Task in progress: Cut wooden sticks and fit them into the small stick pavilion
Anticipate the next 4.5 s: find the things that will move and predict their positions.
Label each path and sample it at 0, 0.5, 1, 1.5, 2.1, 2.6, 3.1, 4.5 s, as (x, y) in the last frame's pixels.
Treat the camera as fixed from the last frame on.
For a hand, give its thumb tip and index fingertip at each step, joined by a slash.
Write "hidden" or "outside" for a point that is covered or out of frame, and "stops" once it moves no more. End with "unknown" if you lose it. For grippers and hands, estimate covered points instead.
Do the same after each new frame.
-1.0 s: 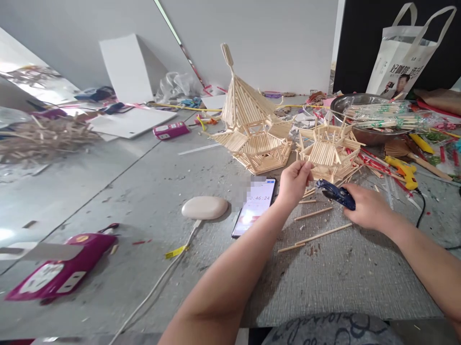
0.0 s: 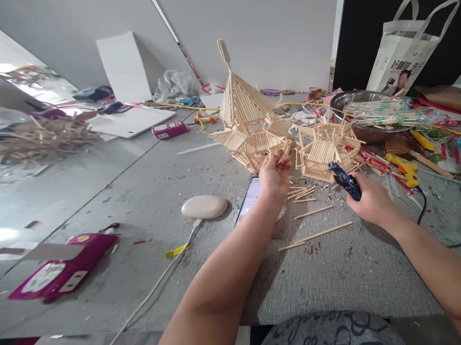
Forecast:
blue cutting pliers: (346, 181) (344, 183) (345, 182) (352, 177) (342, 200) (344, 199) (347, 199) (351, 204)
short wooden stick: (279, 153) (277, 147) (284, 149) (325, 166) (320, 176) (327, 166) (328, 164) (333, 162)
left hand: (272, 151)/(277, 155) (263, 146)/(269, 150) (284, 145)/(287, 154) (324, 162)/(324, 170) (324, 174)/(320, 179) (330, 160)/(334, 171) (333, 161)/(332, 178) (335, 158)/(334, 171)
right hand: (350, 195)/(347, 180) (348, 196)/(345, 183) (350, 195)/(345, 182) (356, 191)/(352, 176) (355, 205)/(348, 200) (353, 208)/(346, 195) (344, 216)/(341, 190) (343, 163)/(336, 158)

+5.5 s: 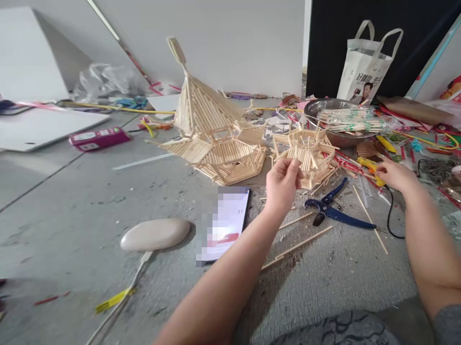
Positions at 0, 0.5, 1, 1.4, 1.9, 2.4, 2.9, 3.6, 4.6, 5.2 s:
yellow hot glue gun: (372, 170) (372, 169) (383, 155) (398, 137) (350, 142) (339, 145) stops
short wooden stick: (294, 160) (277, 150) (275, 151) (287, 168) hidden hidden hidden hidden hidden hidden
left hand: (299, 159)/(300, 168) (291, 161)/(289, 168) (288, 165)/(289, 171) (299, 174)/(301, 177) stops
right hand: (377, 172)/(377, 173) (371, 175)/(376, 175) (384, 160)/(383, 163) (387, 151)/(388, 148) (342, 162)/(346, 160) (333, 163)/(337, 157) (333, 164)/(336, 160) (333, 163)/(334, 158) (332, 165)/(335, 158) (333, 162)/(339, 156)

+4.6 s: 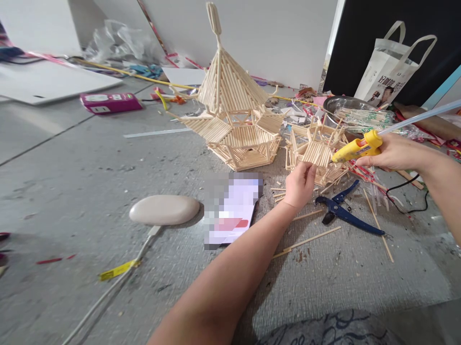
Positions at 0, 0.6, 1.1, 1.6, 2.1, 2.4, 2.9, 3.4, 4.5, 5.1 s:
yellow hot glue gun: (361, 148) (361, 145) (361, 144) (386, 137) (389, 155) (388, 156) (386, 156) (383, 158) (389, 184) (385, 189)
short wooden stick: hidden hidden hidden (324, 170) (334, 169) (334, 168) (334, 167) (334, 169) (325, 166) (327, 168)
left hand: (314, 168)/(314, 172) (314, 168)/(314, 172) (314, 168)/(314, 172) (324, 168)/(323, 179) (334, 171)/(331, 181) (335, 172)/(331, 181) (334, 172)/(330, 182) (334, 171)/(331, 182) (327, 171)/(324, 183) (325, 169)/(325, 179)
right hand: (354, 165)/(356, 159) (354, 162)/(360, 158) (353, 160)/(356, 153) (373, 152)/(379, 155) (377, 169)/(379, 170) (375, 170)/(378, 174) (371, 171)/(374, 170) (370, 173)/(371, 172) (388, 176)/(387, 191) (386, 178)/(392, 194)

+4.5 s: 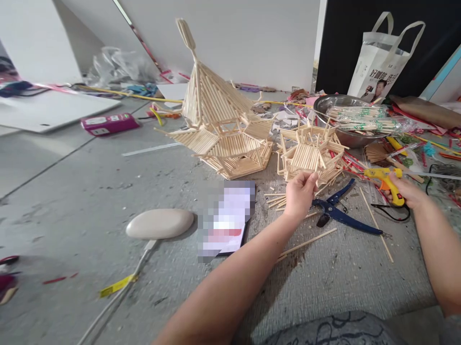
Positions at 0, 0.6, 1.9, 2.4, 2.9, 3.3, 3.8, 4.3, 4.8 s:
left hand: (317, 173)/(315, 185) (316, 171)/(317, 181) (322, 179)/(320, 185) (324, 183)/(322, 183) (321, 178)/(323, 177) (314, 174)/(315, 180) (315, 171)/(315, 177) stops
right hand: (385, 172)/(385, 187) (383, 174)/(392, 190) (324, 174)/(327, 179) (325, 173)/(329, 178) (321, 169)/(325, 175) (324, 170)/(326, 176) (325, 170)/(327, 175) (326, 169)/(327, 167) (325, 168)/(318, 158)

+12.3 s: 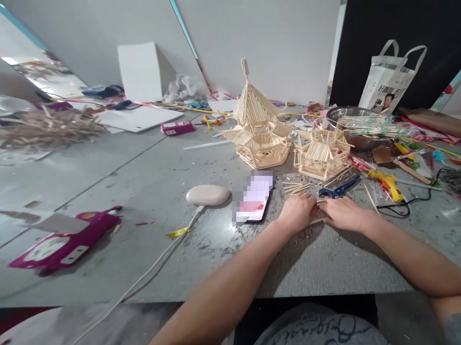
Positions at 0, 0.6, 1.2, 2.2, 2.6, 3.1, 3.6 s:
thin wooden stick: (318, 203) (319, 201) (327, 195) stops
left hand: (315, 207)/(313, 210) (326, 216)/(319, 220) (319, 203)/(318, 207) stops
right hand: (325, 220)/(322, 213) (330, 211)/(329, 214) (333, 191)/(333, 191) (326, 162)/(323, 161) (325, 161)/(327, 151) (330, 155)/(329, 148) (333, 156)/(332, 155)

